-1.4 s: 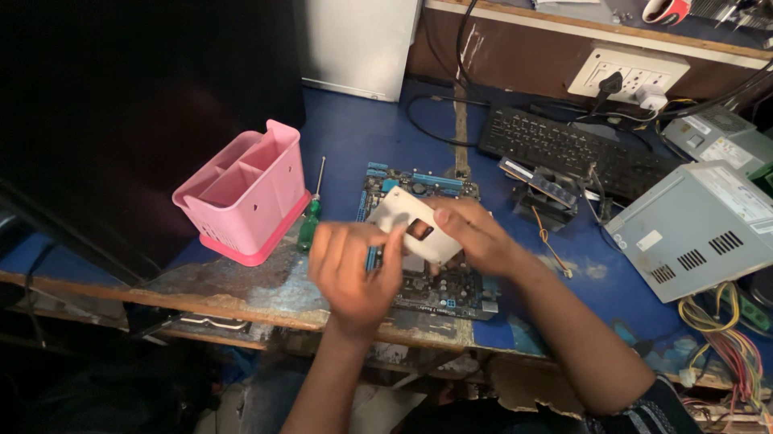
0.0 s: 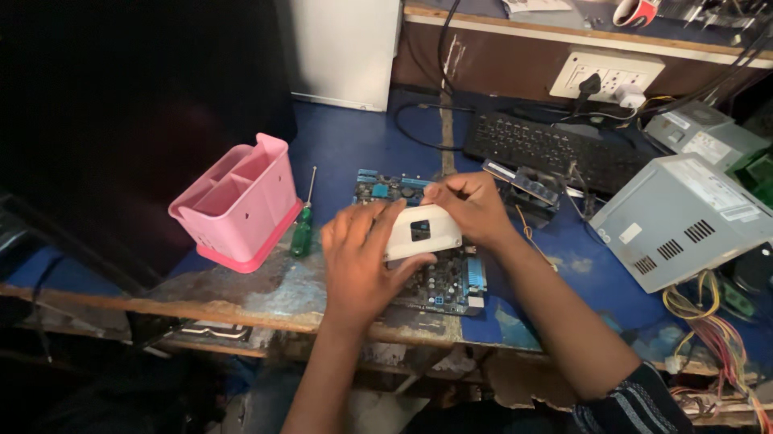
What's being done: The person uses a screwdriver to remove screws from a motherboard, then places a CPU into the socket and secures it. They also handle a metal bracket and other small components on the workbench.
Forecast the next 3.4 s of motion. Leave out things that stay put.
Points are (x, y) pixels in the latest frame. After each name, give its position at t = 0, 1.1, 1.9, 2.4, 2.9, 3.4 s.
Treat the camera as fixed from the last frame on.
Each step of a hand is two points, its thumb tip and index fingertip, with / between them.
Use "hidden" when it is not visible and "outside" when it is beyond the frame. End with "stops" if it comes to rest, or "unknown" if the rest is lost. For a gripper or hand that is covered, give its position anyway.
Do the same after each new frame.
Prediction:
white plastic card with square cutout: (422, 230) (558, 161) (547, 162) stops
black and blue motherboard: (417, 246) (417, 246) (417, 246) (417, 246) (417, 246) (407, 208)
left hand: (435, 260)/(400, 202) (364, 224)/(353, 207) (342, 228)/(342, 217) (342, 224)/(341, 216) (360, 233)/(340, 231) (360, 232)/(341, 217)
right hand: (426, 193)/(426, 205) (576, 146)/(584, 142) (465, 193)/(477, 174) (464, 235)/(480, 211) (458, 221)/(489, 238) (458, 184)/(485, 190)

